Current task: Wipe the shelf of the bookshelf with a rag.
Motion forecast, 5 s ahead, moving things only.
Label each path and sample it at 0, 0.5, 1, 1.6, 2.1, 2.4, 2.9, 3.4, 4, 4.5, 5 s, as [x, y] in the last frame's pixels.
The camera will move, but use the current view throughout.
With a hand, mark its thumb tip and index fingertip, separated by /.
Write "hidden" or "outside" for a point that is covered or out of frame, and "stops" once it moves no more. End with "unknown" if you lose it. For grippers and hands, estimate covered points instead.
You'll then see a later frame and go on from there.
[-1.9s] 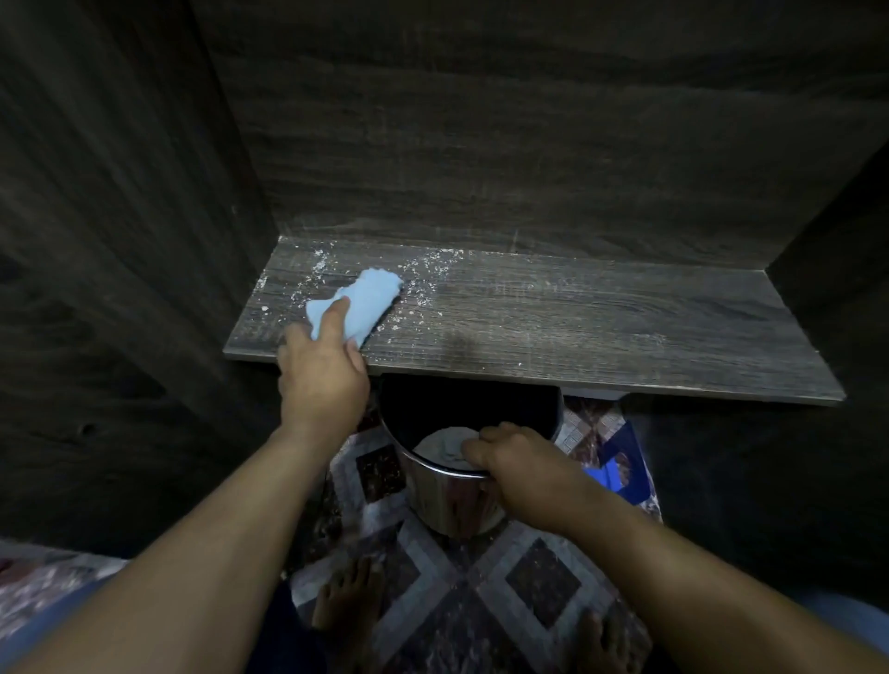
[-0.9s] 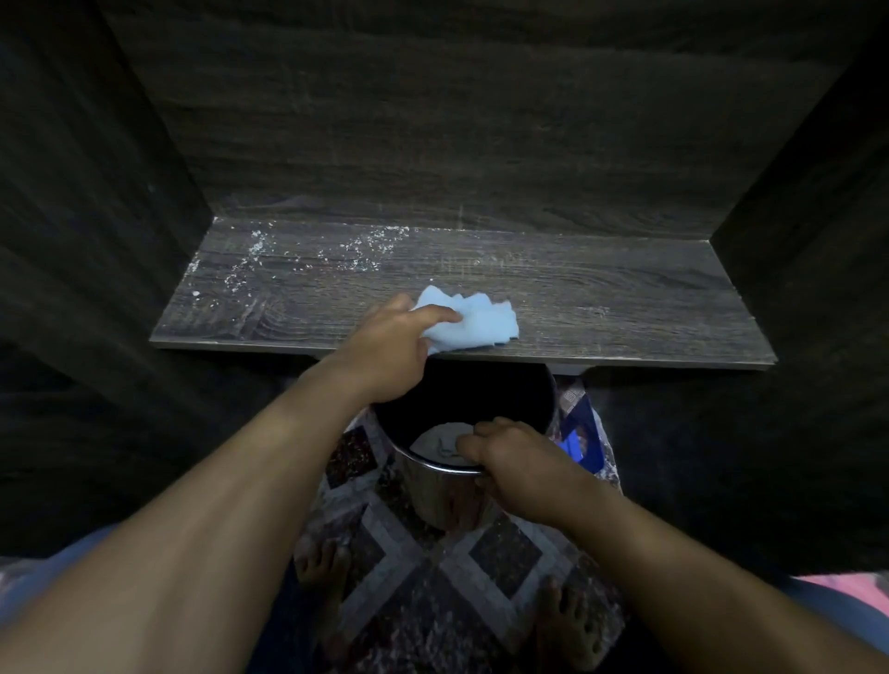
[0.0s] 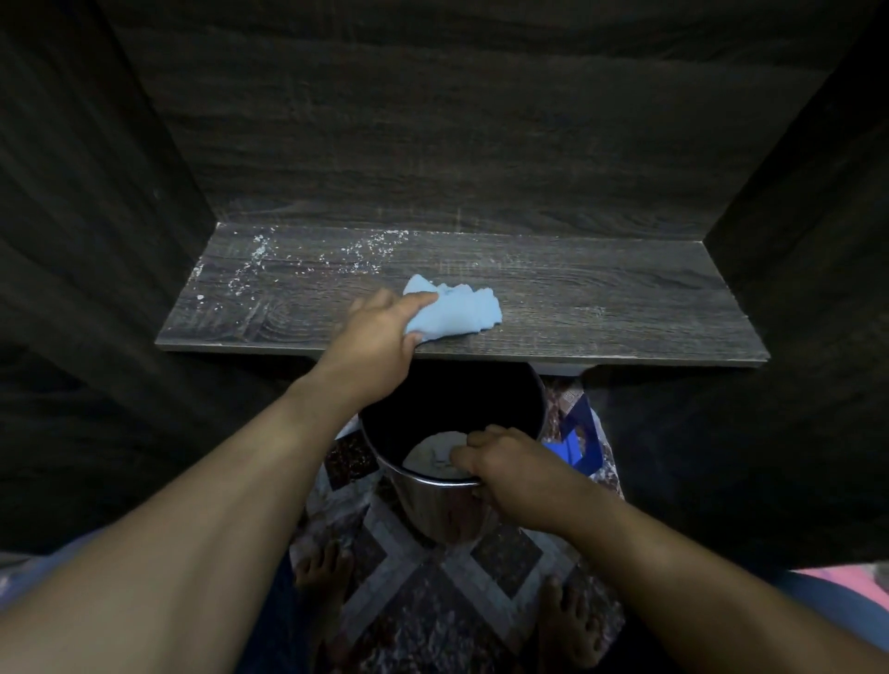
light blue rag: [454, 310] [480, 264] [494, 291] [453, 338] [444, 339] [441, 349] [396, 207] [402, 263] [430, 319] [438, 341] [421, 269]
steel trash bin: [451, 445] [466, 449] [490, 434] [466, 458] [453, 454] [442, 446] [414, 423] [423, 421] [415, 437] [430, 451] [438, 442]
left hand: [415, 331]/[430, 290] [433, 281]/[455, 248] [453, 302]/[477, 282] [413, 351]/[436, 320] [414, 357]/[418, 325] [411, 368]/[417, 338] [358, 227]/[366, 198] [362, 266]/[374, 250] [385, 325]/[401, 309] [392, 357]/[406, 333] [391, 314]/[392, 279]
right hand: [480, 471]/[455, 460] [493, 470]/[465, 452] [511, 460]/[491, 448] [491, 486]/[469, 470] [470, 475]/[453, 462] [463, 468]/[442, 453] [430, 436]/[414, 419] [444, 444]/[425, 427] [440, 455]/[416, 435] [451, 468]/[417, 446] [460, 466]/[434, 447]

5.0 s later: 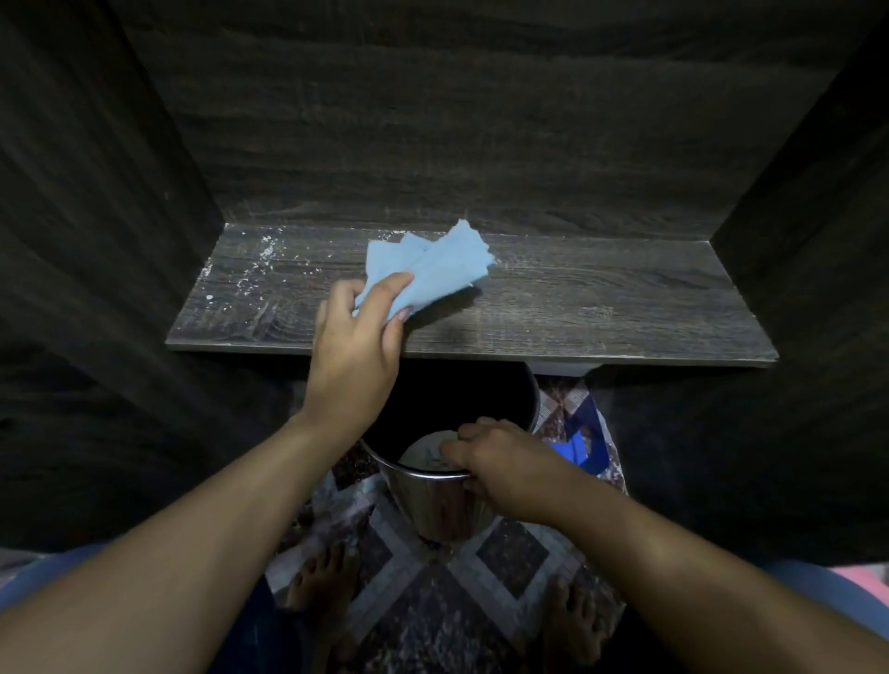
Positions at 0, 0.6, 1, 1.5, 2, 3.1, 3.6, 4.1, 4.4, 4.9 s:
light blue rag: [431, 268] [440, 317] [452, 325] [449, 305] [448, 297] [420, 186] [419, 225] [429, 254] [447, 280] [470, 326]
steel trash bin: [446, 442] [441, 447] [443, 452] [449, 447] [449, 445] [447, 420] [458, 419] [454, 424] [453, 427] [449, 439]
left hand: [400, 314]/[402, 279] [419, 340]/[420, 316] [425, 325]/[426, 316] [422, 324]/[418, 305] [422, 322]/[415, 301] [380, 212]/[371, 171] [379, 249]/[384, 232] [392, 262]/[400, 238] [405, 292]/[413, 266] [426, 339]/[438, 309]
right hand: [469, 466]/[443, 447] [457, 465]/[428, 448] [465, 481]/[433, 460] [473, 474]/[441, 457] [471, 466]/[442, 450] [458, 438]/[431, 418] [472, 436]/[448, 417] [466, 438]/[438, 421] [466, 440]/[446, 422] [467, 456]/[441, 435]

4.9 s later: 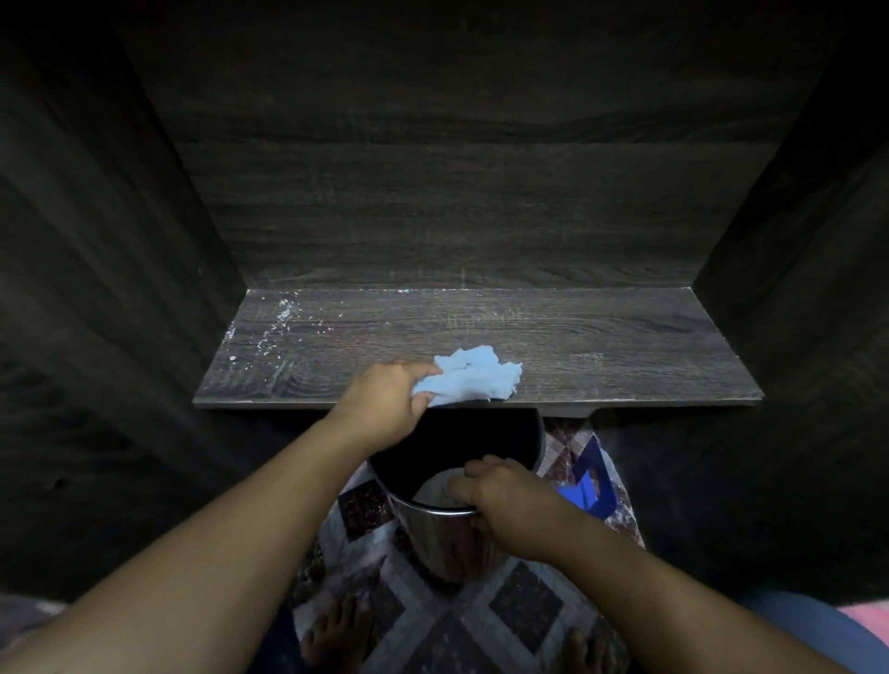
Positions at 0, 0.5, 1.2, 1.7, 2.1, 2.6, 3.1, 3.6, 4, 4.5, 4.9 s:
light blue rag: [469, 377] [451, 337] [489, 401] [477, 349] [474, 400] [438, 287] [437, 271] [436, 287] [439, 288] [449, 289] [461, 315]
steel trash bin: [454, 485] [457, 493] [471, 504] [482, 506] [483, 508] [470, 482] [458, 471] [463, 472] [467, 474] [470, 479] [470, 481]
left hand: [429, 390]/[440, 362] [412, 364]/[415, 329] [453, 412]/[463, 393] [447, 386]/[447, 352] [454, 414]/[452, 396] [400, 322]/[388, 274] [398, 292]/[394, 281] [400, 304]/[419, 275] [414, 317]/[422, 280] [429, 303]/[430, 269] [448, 338]/[442, 303]
right hand: [471, 501]/[446, 481] [471, 509]/[456, 494] [491, 523]/[472, 505] [500, 527]/[481, 510] [498, 521]/[479, 505] [486, 495]/[467, 478] [476, 479]/[450, 466] [477, 481]/[445, 463] [479, 493]/[458, 476] [482, 496]/[461, 485] [484, 497]/[461, 483]

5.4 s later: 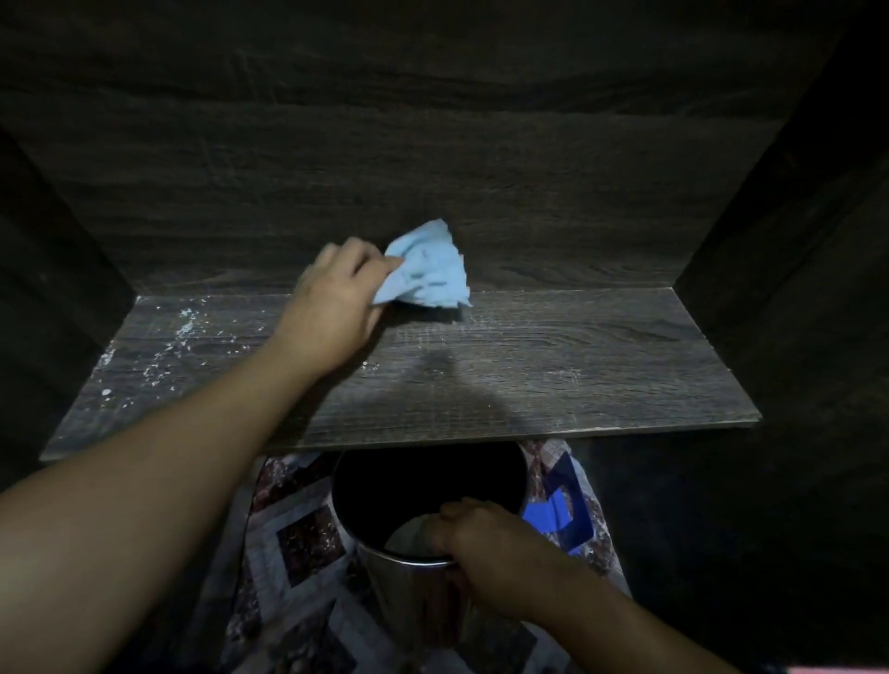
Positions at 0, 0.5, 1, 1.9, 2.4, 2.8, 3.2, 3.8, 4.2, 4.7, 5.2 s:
light blue rag: [426, 270] [452, 291] [449, 327] [338, 317] [410, 356] [454, 357] [484, 377] [475, 406] [462, 358] [462, 381] [434, 379]
steel trash bin: [428, 532] [441, 523] [447, 530] [429, 523] [470, 535] [486, 531] [482, 537] [475, 567] [479, 556] [474, 582] [453, 565]
left hand: [384, 293]/[390, 262] [409, 308]/[426, 290] [410, 329]/[432, 309] [332, 329]/[303, 334] [422, 388]/[373, 376] [443, 376]/[415, 363] [473, 390]/[453, 375] [461, 422]/[450, 396] [446, 379]/[419, 365] [453, 393]/[423, 385] [417, 398]/[384, 398]
right hand: [443, 549]/[420, 530] [456, 538]/[427, 517] [466, 549]/[437, 532] [449, 542]/[417, 518] [487, 560]/[459, 539] [498, 556]/[475, 531] [497, 559]/[470, 537] [501, 588]/[465, 568] [506, 576]/[471, 554] [501, 589]/[464, 571] [480, 576]/[451, 559]

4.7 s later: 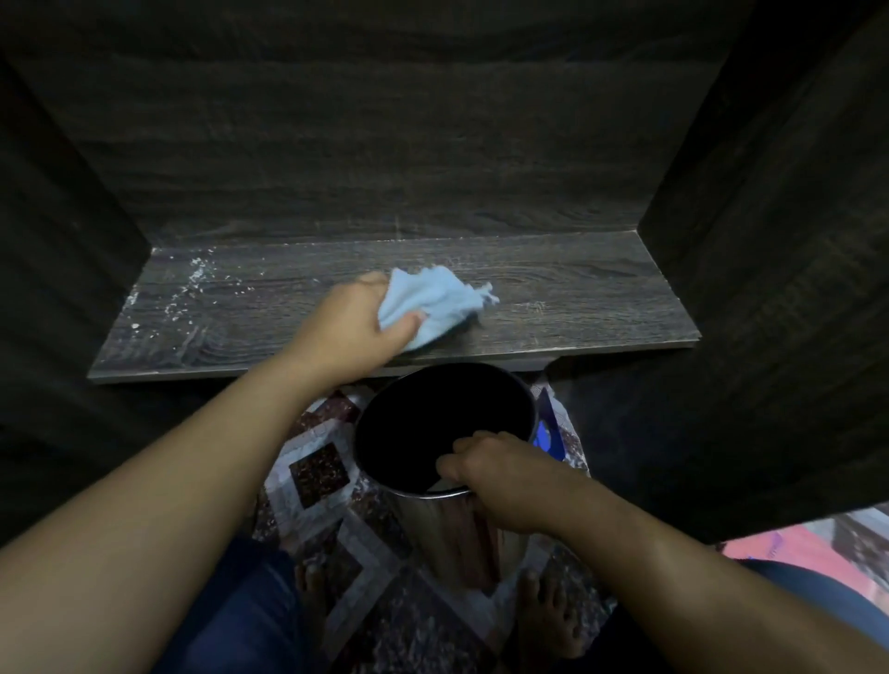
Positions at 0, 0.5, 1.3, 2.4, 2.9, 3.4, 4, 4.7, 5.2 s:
light blue rag: [432, 303] [407, 300] [353, 230] [388, 361] [401, 211] [416, 238] [422, 250] [416, 203] [423, 234]
steel trash bin: [447, 470] [429, 457] [388, 429] [397, 460] [414, 434] [427, 430] [425, 435] [437, 432] [439, 433]
left hand: [422, 310]/[400, 310] [392, 315]/[366, 318] [329, 261]/[325, 231] [361, 375]/[357, 375] [366, 244]/[371, 211] [372, 252]/[391, 234] [390, 261]/[404, 237] [383, 238]/[390, 199] [393, 245]/[394, 238]
right hand: [468, 474]/[440, 463] [451, 463]/[428, 454] [402, 424]/[384, 412] [419, 463]/[396, 455] [439, 438]/[412, 426] [436, 437]/[411, 425] [448, 441]/[420, 429] [459, 442]/[436, 427] [457, 442]/[428, 431]

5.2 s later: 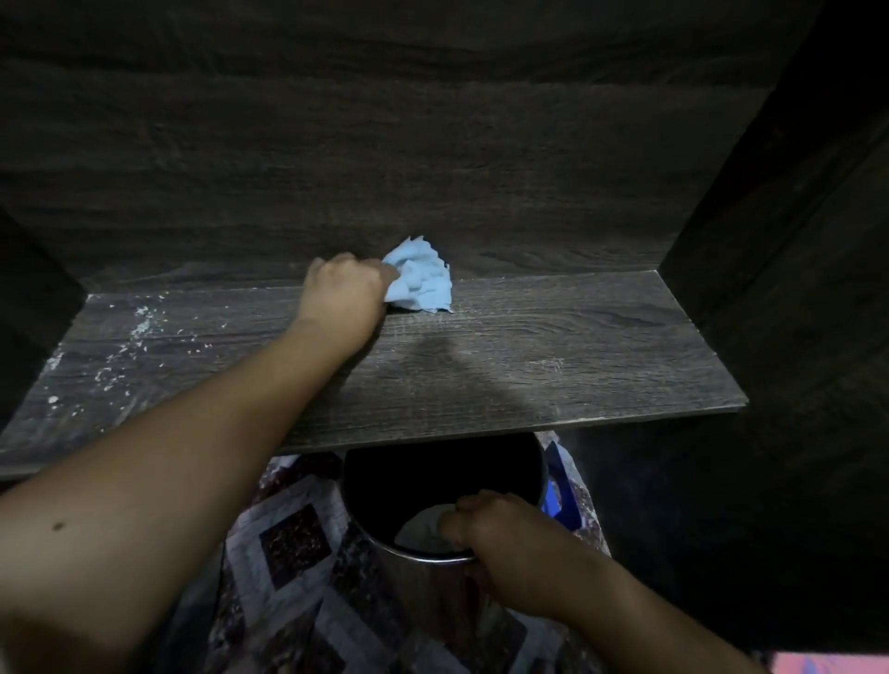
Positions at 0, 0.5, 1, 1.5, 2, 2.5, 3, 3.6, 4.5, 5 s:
light blue rag: [418, 277] [415, 367] [439, 269] [433, 354] [340, 342] [371, 419] [305, 364] [324, 384] [308, 384] [314, 359]
steel trash bin: [442, 528] [439, 537] [450, 523] [440, 547] [427, 594] [405, 585] [366, 528] [386, 525] [363, 534] [363, 534]
left hand: [383, 289]/[384, 281] [376, 385]/[366, 381] [401, 284]/[405, 264] [398, 368]/[404, 356] [308, 386]/[305, 375] [341, 445]/[329, 442] [265, 414]/[268, 371] [312, 405]/[279, 368] [271, 392]/[265, 349] [266, 354]/[260, 354]
right hand: [465, 541]/[428, 524] [467, 544]/[426, 525] [468, 535]/[441, 513] [460, 565]/[427, 545] [454, 600]/[432, 581] [430, 600]/[413, 586] [387, 562]/[364, 538] [399, 596]/[392, 537] [353, 437]/[332, 381] [385, 372]/[378, 354]

